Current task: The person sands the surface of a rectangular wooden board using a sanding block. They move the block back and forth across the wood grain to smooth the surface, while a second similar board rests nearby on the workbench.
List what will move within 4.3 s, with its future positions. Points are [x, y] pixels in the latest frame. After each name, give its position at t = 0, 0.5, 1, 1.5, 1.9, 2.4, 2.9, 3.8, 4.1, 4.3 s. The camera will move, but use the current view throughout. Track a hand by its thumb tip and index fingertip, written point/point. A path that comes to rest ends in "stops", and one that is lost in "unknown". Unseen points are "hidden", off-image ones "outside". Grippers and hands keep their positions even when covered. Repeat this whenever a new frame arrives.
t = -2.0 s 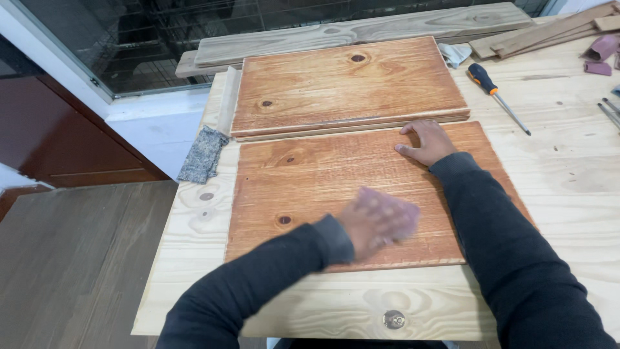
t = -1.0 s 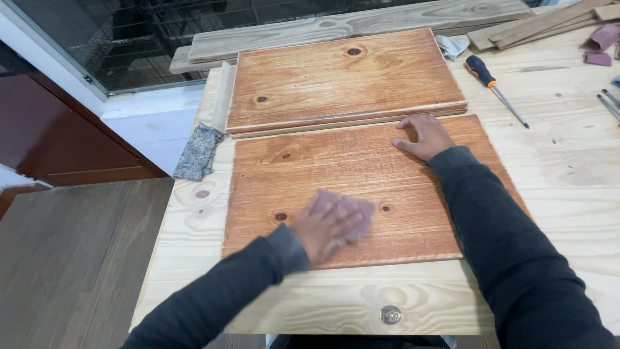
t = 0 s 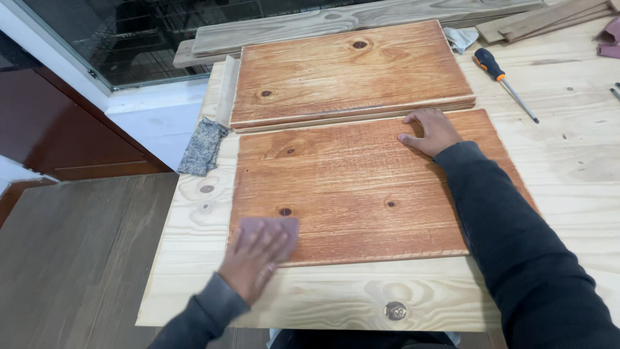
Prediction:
purple folded sandpaper: [267, 238] [269, 142] [391, 200] [344, 175] [363, 225] [297, 230] [269, 234] [361, 216] [346, 224] [316, 228]
left hand: [272, 262]/[285, 233] [286, 160]/[284, 135] [381, 223]/[398, 204] [346, 203]/[355, 180] [350, 246]/[368, 225] [292, 258]/[308, 233] [270, 261]/[284, 233] [353, 243]/[369, 225] [338, 248]/[351, 228] [312, 253]/[326, 232]

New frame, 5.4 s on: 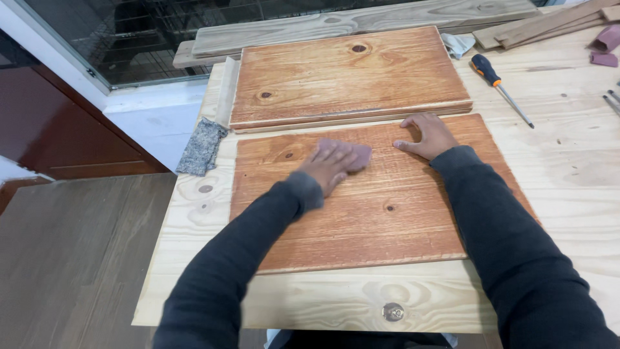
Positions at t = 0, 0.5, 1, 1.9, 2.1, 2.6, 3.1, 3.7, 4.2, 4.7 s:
purple folded sandpaper: [343, 155] [348, 146] [319, 146] [336, 175] [380, 132] [385, 135] [419, 129] [420, 131] [420, 138] [416, 146]
left hand: [352, 184]/[364, 164] [358, 166]/[366, 149] [329, 168]/[340, 151] [308, 158]/[313, 151] [296, 146]/[291, 135] [302, 147]/[294, 134] stops
right hand: [395, 145]/[402, 127] [396, 145]/[402, 128] [397, 143]/[403, 127] [353, 187]/[324, 164] [378, 149]/[360, 129] [384, 155]/[365, 137] [406, 144]/[396, 127] [415, 149]/[403, 130] [415, 155]/[403, 136] [415, 165]/[404, 143]

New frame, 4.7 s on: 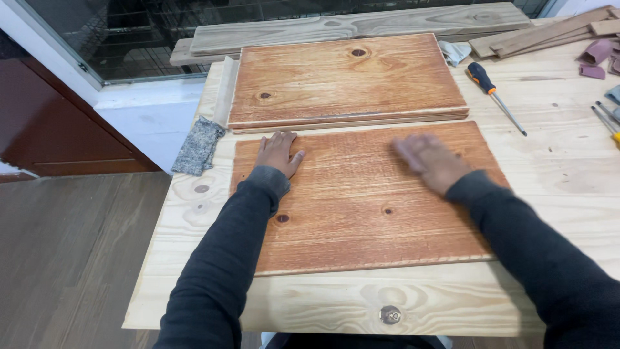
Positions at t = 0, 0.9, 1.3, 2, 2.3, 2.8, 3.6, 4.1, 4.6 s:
purple folded sandpaper: [414, 151] [465, 132] [473, 122] [430, 211] [501, 208] [513, 223] [477, 180] [412, 177] [401, 164]
right hand: [412, 170]/[402, 148] [449, 148]/[445, 127] [462, 142]/[459, 112] [439, 227]/[414, 204] [490, 232]/[478, 197] [500, 259]/[492, 214] [463, 202]/[460, 170] [402, 192]/[394, 172] [395, 186]/[384, 164]

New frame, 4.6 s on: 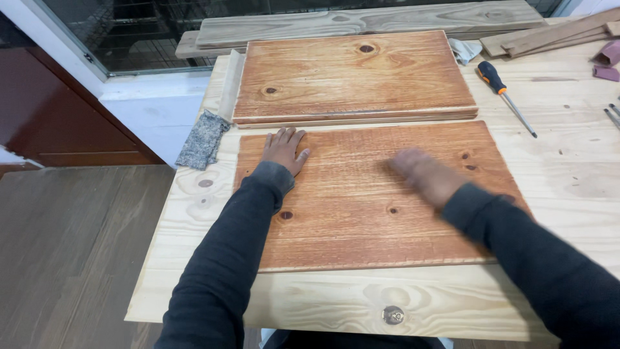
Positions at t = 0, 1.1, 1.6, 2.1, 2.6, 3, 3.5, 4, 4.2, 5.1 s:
purple folded sandpaper: [408, 164] [466, 122] [436, 135] [422, 145] [425, 136] [461, 127] [464, 136] [460, 152] [401, 242] [437, 260]
right hand: [401, 186]/[390, 164] [451, 141]/[446, 120] [430, 149]/[421, 138] [412, 160]/[408, 143] [421, 153]/[416, 133] [458, 143]/[444, 116] [451, 149]/[455, 126] [460, 175]/[443, 146] [413, 251]/[385, 225] [455, 280]/[428, 243]

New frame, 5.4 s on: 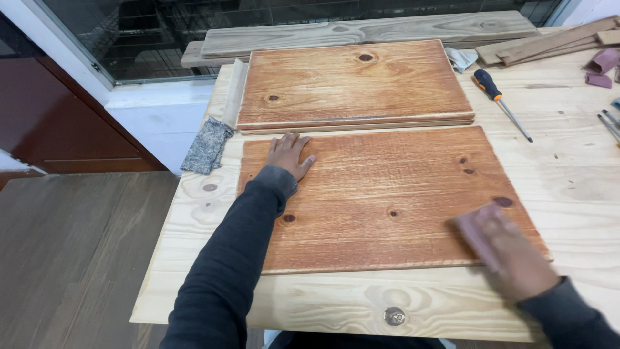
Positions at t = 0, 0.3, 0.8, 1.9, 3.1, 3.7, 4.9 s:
purple folded sandpaper: [481, 233] [487, 206] [459, 164] [342, 163] [371, 200] [380, 225] [309, 161]
left hand: [314, 156]/[308, 137] [315, 156]/[308, 137] [315, 156]/[310, 139] [323, 161]/[320, 138] [385, 223]/[398, 201] [395, 242]/[406, 220] [336, 177]/[342, 155]
right hand: [475, 270]/[475, 215] [483, 229]/[469, 198] [449, 182]/[440, 161] [352, 172]/[336, 157] [402, 141]/[396, 129] stops

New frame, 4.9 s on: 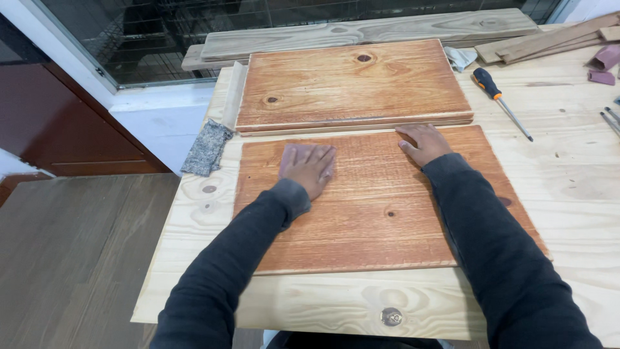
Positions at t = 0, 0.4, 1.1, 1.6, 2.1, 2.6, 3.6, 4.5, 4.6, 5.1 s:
purple folded sandpaper: [307, 161] [302, 185] [279, 243] [276, 152] [332, 151] [347, 158] [328, 153] [359, 194] [316, 154] [364, 161]
left hand: [334, 177]/[340, 155] [326, 211]/[336, 190] [295, 266]/[308, 236] [302, 164]/[304, 142] [360, 164]/[360, 157] [373, 173]/[378, 162] [353, 168]/[357, 155] [369, 218]/[381, 201] [340, 168]/[344, 154] [386, 187]/[394, 171]

